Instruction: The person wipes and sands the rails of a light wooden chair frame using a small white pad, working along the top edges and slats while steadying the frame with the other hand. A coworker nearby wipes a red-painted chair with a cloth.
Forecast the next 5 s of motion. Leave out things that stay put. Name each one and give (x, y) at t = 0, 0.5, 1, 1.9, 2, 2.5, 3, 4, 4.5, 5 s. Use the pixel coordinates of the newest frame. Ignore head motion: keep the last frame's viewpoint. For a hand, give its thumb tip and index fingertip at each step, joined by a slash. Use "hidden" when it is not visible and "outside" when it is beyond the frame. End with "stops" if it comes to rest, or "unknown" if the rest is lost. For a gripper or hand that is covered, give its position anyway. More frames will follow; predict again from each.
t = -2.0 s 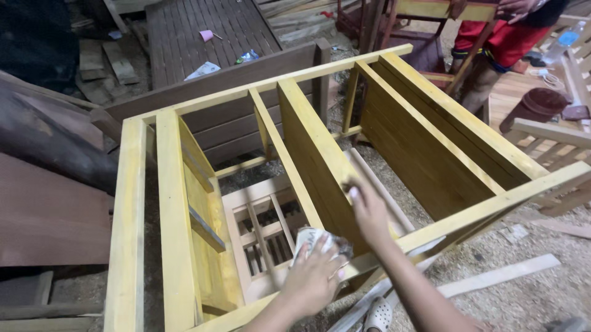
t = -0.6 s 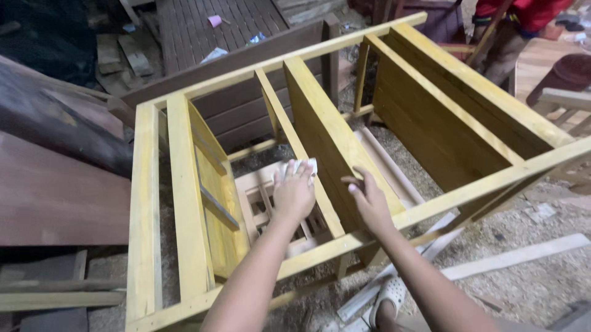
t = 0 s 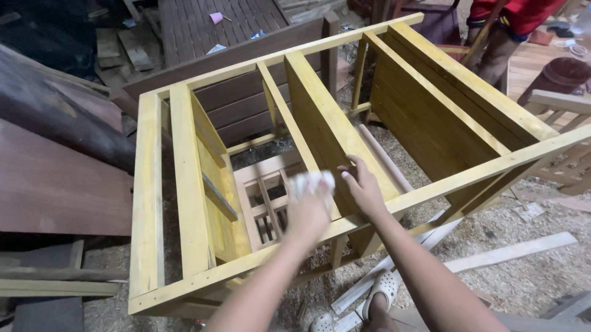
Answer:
small white sandpaper pad: (311, 184) (316, 193) (295, 151) (288, 180) (304, 197) (293, 155) (276, 135) (258, 99) (254, 97) (253, 97)
left hand: (324, 199)/(325, 181) (329, 209)/(332, 188) (298, 159)/(301, 148) (314, 167)/(317, 155) (329, 198)/(325, 175) (309, 158)/(302, 142) (297, 125)/(296, 112) (276, 91)/(277, 87) (273, 91)/(272, 81) (273, 88)/(271, 79)
right hand: (346, 174)/(348, 156) (348, 171)/(348, 156) (348, 169)/(348, 155) (344, 175)/(345, 158) (344, 178)/(345, 161) (324, 191)/(327, 171) (306, 194)/(319, 168) (274, 138)/(292, 112) stops

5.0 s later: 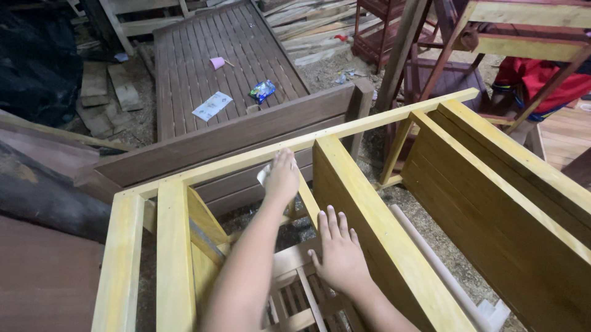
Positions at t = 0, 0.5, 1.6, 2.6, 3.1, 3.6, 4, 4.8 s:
small white sandpaper pad: (269, 174) (269, 175) (284, 158) (320, 235) (302, 187) (358, 310) (342, 274) (442, 268)
left hand: (295, 165)/(291, 151) (293, 163)/(289, 151) (294, 153)/(292, 146) (348, 259)/(342, 232) (330, 202)/(316, 196) outside/(385, 319) (378, 294)/(355, 273) (470, 303)/(423, 271)
right hand: (312, 251)/(326, 211) (313, 251)/(326, 212) (317, 254)/(325, 209) (373, 235)/(374, 212) (404, 301)/(392, 275) outside/(420, 310) outside/(462, 329) outside

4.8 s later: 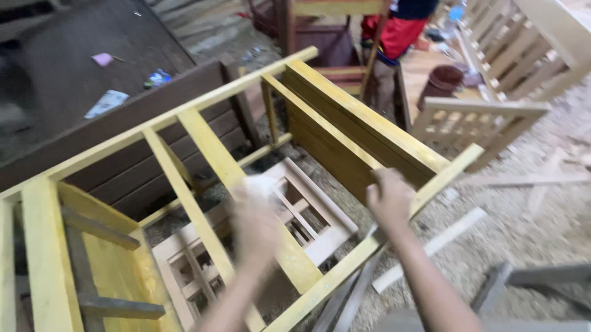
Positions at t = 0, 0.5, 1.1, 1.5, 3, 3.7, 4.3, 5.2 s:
small white sandpaper pad: (260, 190) (371, 230) (395, 230) (382, 241) (365, 163) (355, 168) (325, 165) (326, 163)
left hand: (276, 208)/(252, 196) (401, 259)/(403, 221) (387, 248)/(405, 223) (378, 266)/(397, 237) (394, 184)/(396, 185) (387, 186)/(379, 186) (357, 185)/(351, 185) (360, 174)/(350, 177)
right hand: (375, 187)/(376, 174) (420, 204)/(424, 186) (419, 202)/(422, 186) (418, 203)/(422, 186) (434, 166)/(476, 168) (457, 190)/(498, 196) (429, 179)/(468, 179) (425, 167)/(446, 162)

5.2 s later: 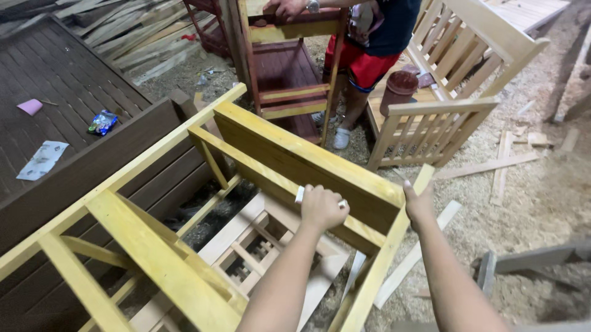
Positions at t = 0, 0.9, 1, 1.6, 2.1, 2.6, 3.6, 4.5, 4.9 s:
small white sandpaper pad: (307, 196) (299, 203) (300, 203) (320, 200) (323, 199) (333, 199) (137, 268) (160, 259) (189, 241)
yellow wooden furniture frame: (168, 269) (168, 269) (168, 269) (168, 269) (168, 269) (168, 269) (202, 291) (226, 275) (251, 255)
left hand: (345, 203)/(335, 206) (342, 210)/(332, 213) (342, 211)/(332, 214) (358, 210)/(348, 211) (361, 210)/(350, 211) (345, 198)/(346, 204) (120, 258)/(88, 271) (140, 242)/(107, 244) (179, 230)/(143, 231)
right hand: (405, 182)/(423, 173) (412, 190)/(431, 179) (413, 191)/(432, 181) (412, 195)/(423, 182) (381, 210)/(404, 187) (379, 206)/(403, 184) (300, 190)/(306, 174) (347, 206)/(347, 198) (371, 188)/(370, 185)

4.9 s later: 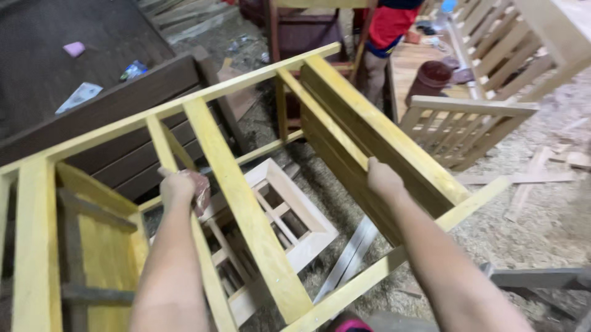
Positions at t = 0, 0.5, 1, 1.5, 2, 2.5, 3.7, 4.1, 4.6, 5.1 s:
small white sandpaper pad: (196, 188) (187, 175) (355, 159) (383, 173) (393, 196) (397, 199) (345, 140) (360, 165) (359, 156) (336, 130)
yellow wooden furniture frame: (242, 203) (241, 198) (246, 172) stops
left hand: (188, 176)/(158, 171) (187, 169)/(159, 165) (385, 163)/(385, 152) (384, 174)/(386, 176) (396, 220)/(405, 218) (397, 219)/(412, 216) (368, 173)/(374, 172) (368, 179)/(384, 173) (356, 175)/(388, 174) (360, 157)/(352, 160)
right hand: (374, 170)/(374, 168) (360, 172)/(374, 171) (412, 160)/(413, 157) (416, 190)/(437, 161) (419, 188)/(439, 163) (436, 194)/(444, 175) (433, 195)/(448, 178) (433, 195)/(447, 177) stops

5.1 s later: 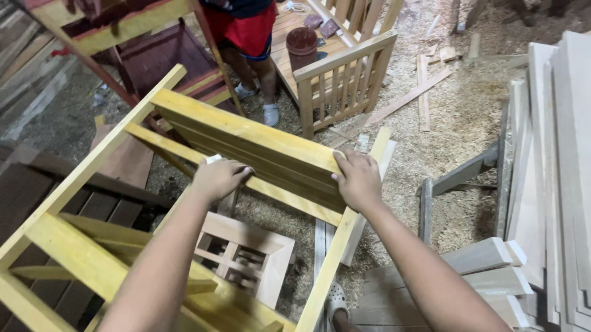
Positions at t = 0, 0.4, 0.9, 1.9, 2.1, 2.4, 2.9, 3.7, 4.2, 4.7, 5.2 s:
small white sandpaper pad: (217, 161) (239, 169) (264, 178) (325, 227) (291, 209) (311, 213) (251, 184) (249, 178) (256, 185) (192, 161) (175, 154)
left hand: (256, 176)/(251, 181) (294, 189)/(291, 184) (283, 181)/(282, 179) (333, 223)/(324, 216) (311, 204)/(300, 201) (334, 223)/(330, 217) (287, 206)/(277, 178) (191, 222)/(182, 214) (189, 170)/(176, 155) (167, 169)/(165, 153) (142, 170)/(113, 150)
right hand: (334, 175)/(337, 153) (333, 175)/(335, 154) (334, 175)/(335, 154) (336, 177)/(335, 155) (337, 177)/(336, 154) (336, 177)/(334, 155) (261, 173)/(259, 184) (250, 187)/(252, 163) (260, 198)/(251, 172) (198, 175)/(194, 154) (180, 166)/(175, 143)

